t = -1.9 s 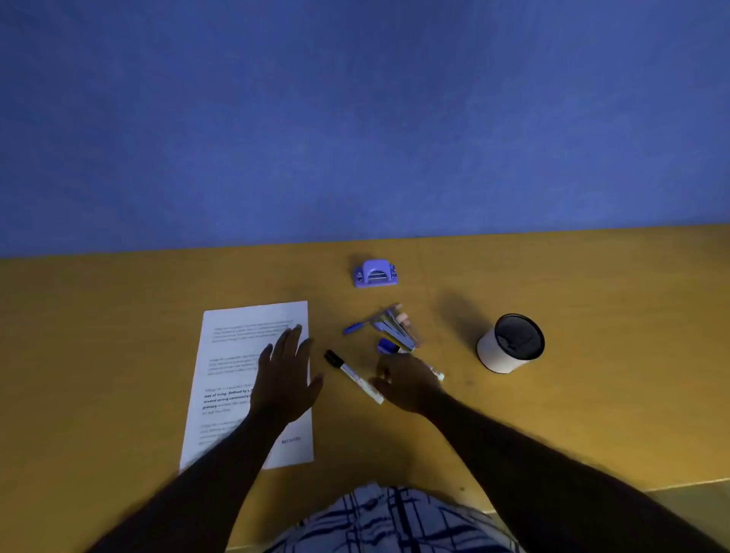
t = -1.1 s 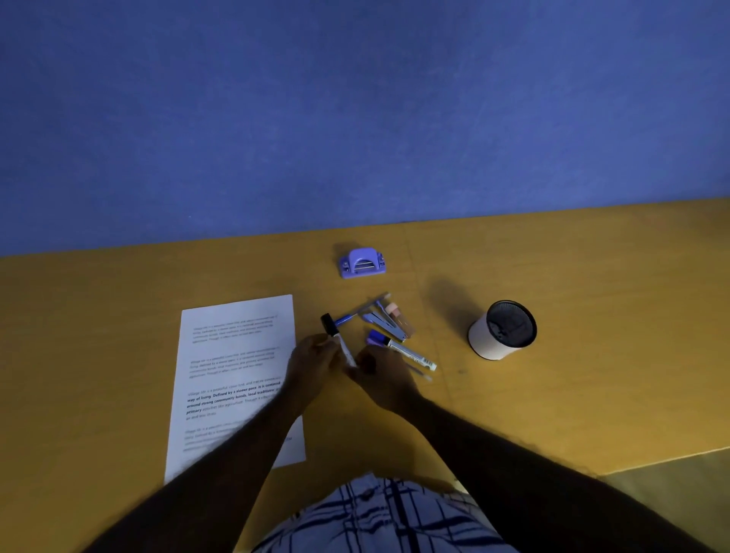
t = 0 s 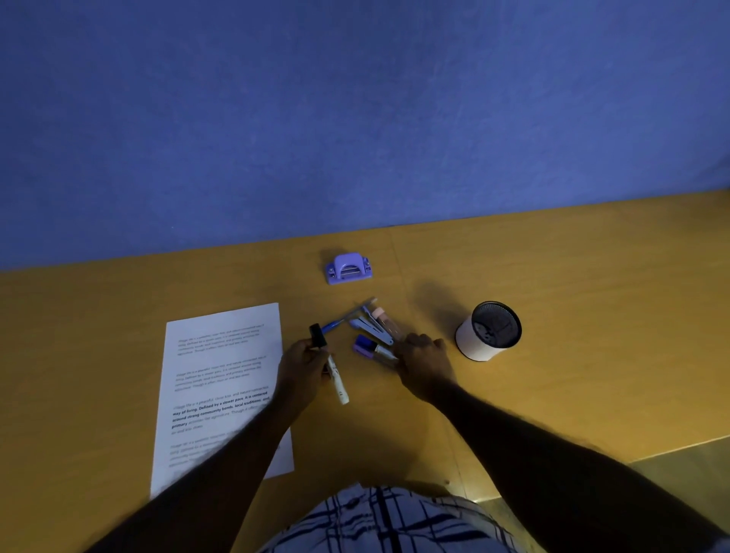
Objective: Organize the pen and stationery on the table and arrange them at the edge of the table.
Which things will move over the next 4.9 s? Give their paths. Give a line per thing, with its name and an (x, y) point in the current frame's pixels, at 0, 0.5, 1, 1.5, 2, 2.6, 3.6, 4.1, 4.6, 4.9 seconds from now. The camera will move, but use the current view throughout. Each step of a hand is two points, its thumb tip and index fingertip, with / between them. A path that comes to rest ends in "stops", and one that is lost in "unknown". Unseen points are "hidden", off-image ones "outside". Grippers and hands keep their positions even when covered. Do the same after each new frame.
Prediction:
black-capped white marker: (331, 364) (362, 350) (384, 324) (430, 252) (456, 240) stops
blue-capped white marker: (382, 353) (375, 326) (391, 314) (437, 246) (460, 238) (463, 236) (466, 235) stops
left hand: (325, 348)/(328, 349) (359, 333)/(359, 332) (385, 310)/(383, 310) (425, 253)/(414, 248) (429, 274)/(423, 268) (429, 275)/(425, 270) (425, 280)/(421, 275) (395, 288)/(393, 281) (344, 347)/(343, 324) (332, 376)/(330, 352)
right hand: (394, 359)/(390, 346) (380, 340)/(379, 341) (390, 330)/(392, 323) (433, 257)/(440, 254) (459, 246)/(463, 242) (465, 236)/(470, 236) (462, 233)/(475, 232) (453, 237)/(469, 226) (404, 288)/(412, 270) (393, 358)/(397, 344)

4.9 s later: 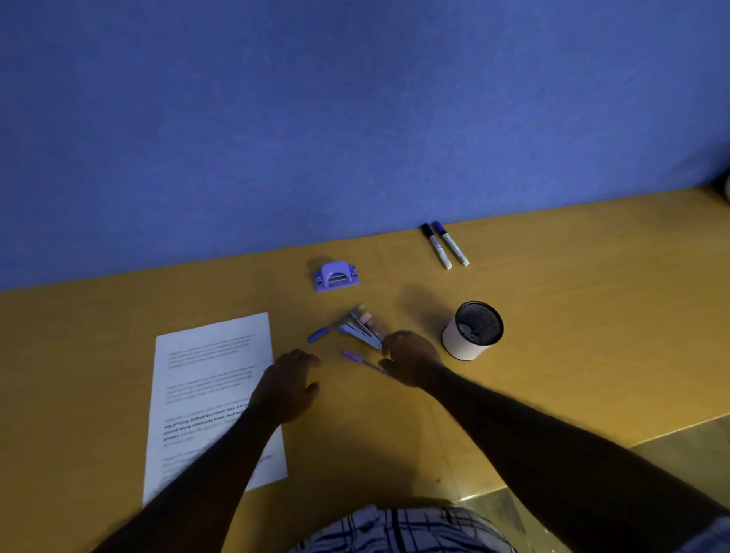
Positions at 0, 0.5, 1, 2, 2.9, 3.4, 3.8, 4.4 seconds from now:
purple-capped pen: (370, 364) (344, 353) (319, 347) (308, 331) (374, 291) (403, 265) (456, 236) (460, 241)
blue-capped pen: (335, 324) (335, 324) (335, 324) (312, 293) (373, 286) (406, 265) (460, 235) (463, 238)
left hand: (321, 381)/(319, 357) (336, 368)/(334, 367) (319, 344)/(323, 356) (306, 323)/(309, 330) (370, 292)/(374, 294) (396, 265)/(400, 263) (419, 276)/(417, 269) (418, 279)/(413, 274)
right hand: (381, 361)/(385, 347) (359, 369)/(362, 362) (330, 353)/(333, 349) (310, 292)/(312, 293) (381, 288)/(372, 286) (406, 264)/(401, 258) (462, 232)/(458, 235) (460, 233)/(460, 235)

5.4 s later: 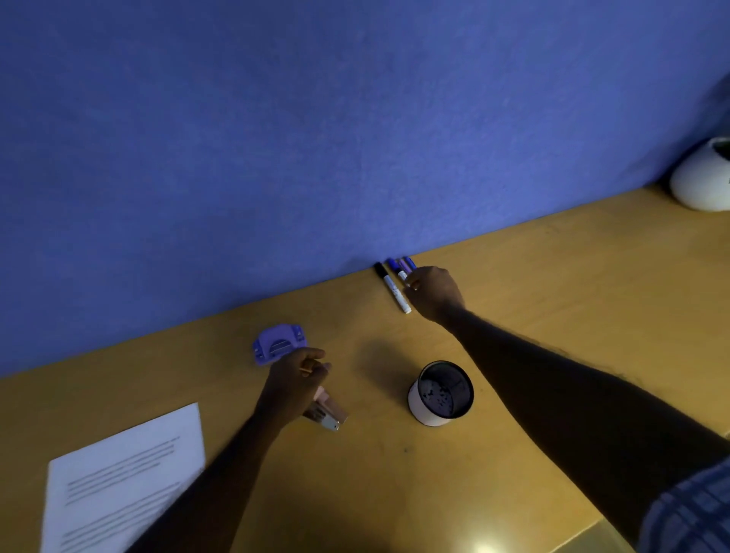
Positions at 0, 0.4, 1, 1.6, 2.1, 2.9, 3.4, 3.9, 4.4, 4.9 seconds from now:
small clear tube with pink cap: (331, 405) (331, 405) (327, 405) (305, 398) (271, 422) (279, 422) (287, 412) (345, 359) (369, 333) (383, 316)
small light-blue stapler: (323, 416) (323, 416) (323, 416) (323, 416) (323, 416) (316, 397) (323, 372) (411, 277) (430, 263) (428, 263)
left hand: (327, 364)/(325, 353) (288, 428)/(287, 413) (284, 451)/(279, 436) (294, 419)/(297, 416) (272, 422)/(275, 432) (281, 421)/(279, 415) (288, 408)/(290, 409) (351, 352)/(351, 369) (372, 327)/(371, 332) (387, 308)/(385, 318)
right hand: (409, 287)/(408, 283) (352, 344)/(353, 333) (318, 405)/(340, 401) (312, 411)/(321, 398) (314, 425)/(325, 391) (325, 419)/(327, 395) (331, 395)/(334, 371) (421, 304)/(426, 305) (437, 275)/(438, 272) (435, 270)/(440, 263)

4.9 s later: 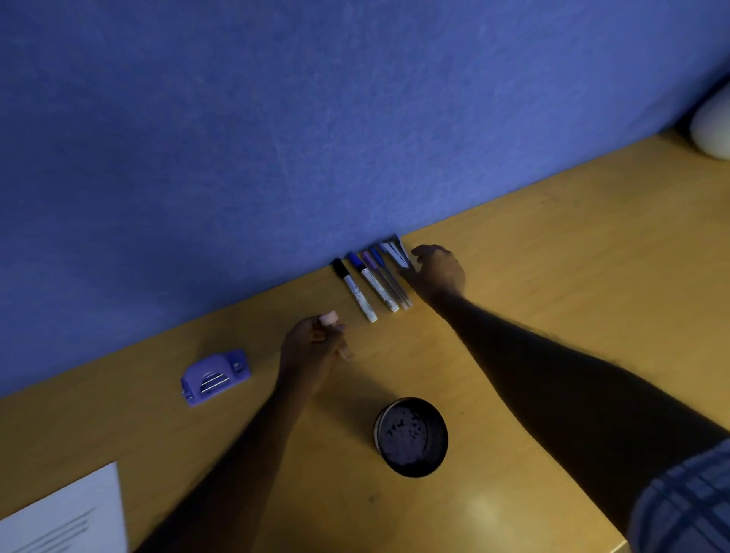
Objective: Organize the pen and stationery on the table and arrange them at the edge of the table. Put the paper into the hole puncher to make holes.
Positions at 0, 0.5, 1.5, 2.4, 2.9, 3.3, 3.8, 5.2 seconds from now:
small clear tube with pink cap: (338, 335) (376, 293) (415, 292) stops
stack of printed paper: (68, 525) (68, 525) (68, 525) (68, 525) (68, 525) (68, 525) (124, 552) (163, 507)
left hand: (342, 326)/(341, 338) (380, 287)/(376, 295) (345, 315)/(334, 308) (242, 473)/(220, 436) outside outside outside outside
right hand: (404, 266)/(412, 255) (381, 308)/(388, 302) (417, 300)/(431, 288) (315, 396)/(318, 359) outside/(213, 517) outside outside outside

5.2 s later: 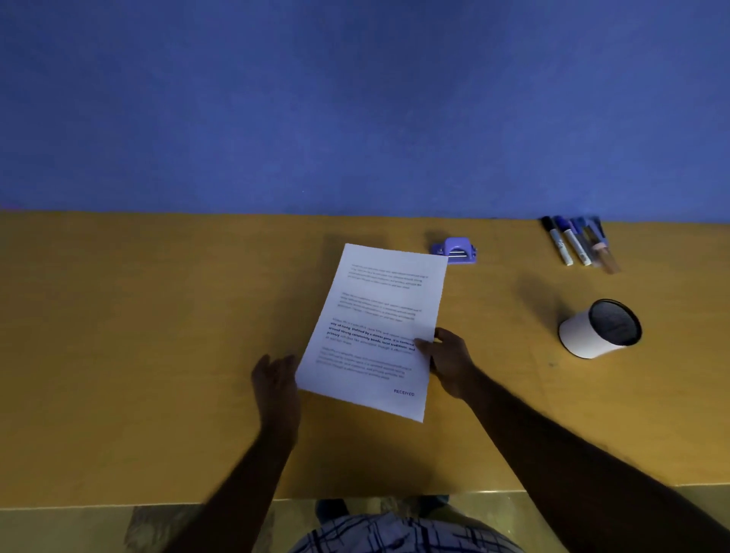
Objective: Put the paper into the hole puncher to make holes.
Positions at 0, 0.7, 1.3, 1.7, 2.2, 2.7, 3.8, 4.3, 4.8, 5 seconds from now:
stack of printed paper: (375, 327) (413, 333) (427, 342) (435, 328) (441, 319) (441, 317) (443, 312) stops
left hand: (293, 358)/(275, 355) (378, 359)/(370, 347) (387, 339)/(395, 327) (404, 303)/(387, 294) (412, 295)/(398, 286) (414, 292)/(402, 284) (420, 275)/(402, 277) (445, 345)/(426, 261) (432, 343)/(413, 274) (441, 341)/(413, 275)
right hand: (415, 343)/(417, 336) (461, 357)/(460, 341) (506, 323)/(504, 323) (518, 315)/(512, 316) (523, 300)/(518, 299) (522, 297)/(517, 297) (523, 293)/(520, 293) (519, 290)/(520, 292) stops

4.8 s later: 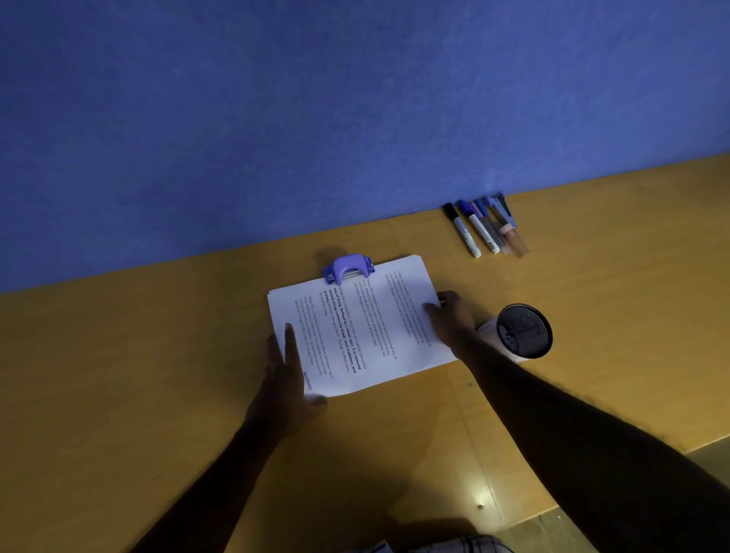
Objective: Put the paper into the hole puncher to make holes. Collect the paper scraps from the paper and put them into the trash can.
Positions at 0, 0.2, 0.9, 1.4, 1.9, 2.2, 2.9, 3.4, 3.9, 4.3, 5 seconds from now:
stack of printed paper: (360, 328) (361, 328) (360, 329) (358, 330) (360, 331) (360, 328) (361, 327) (363, 331) (361, 344) (353, 364) (360, 384)
left hand: (333, 399)/(294, 323) (340, 398)/(295, 323) (296, 331)/(278, 314) (292, 336)/(269, 313) (285, 326)/(275, 324) (285, 330)/(274, 324) (286, 330)/(272, 322) (286, 328)/(273, 320) (282, 341)/(274, 335) (279, 370)/(268, 362) (289, 402)/(278, 393)
right hand: (428, 301)/(433, 299) (427, 300)/(432, 298) (424, 293)/(428, 296) (410, 277)/(421, 273) (344, 261)/(354, 260) (346, 265)/(358, 257) (341, 264)/(358, 255) (355, 266)/(360, 243) (356, 283)/(357, 255) (394, 329)/(403, 344) (400, 427)/(399, 436)

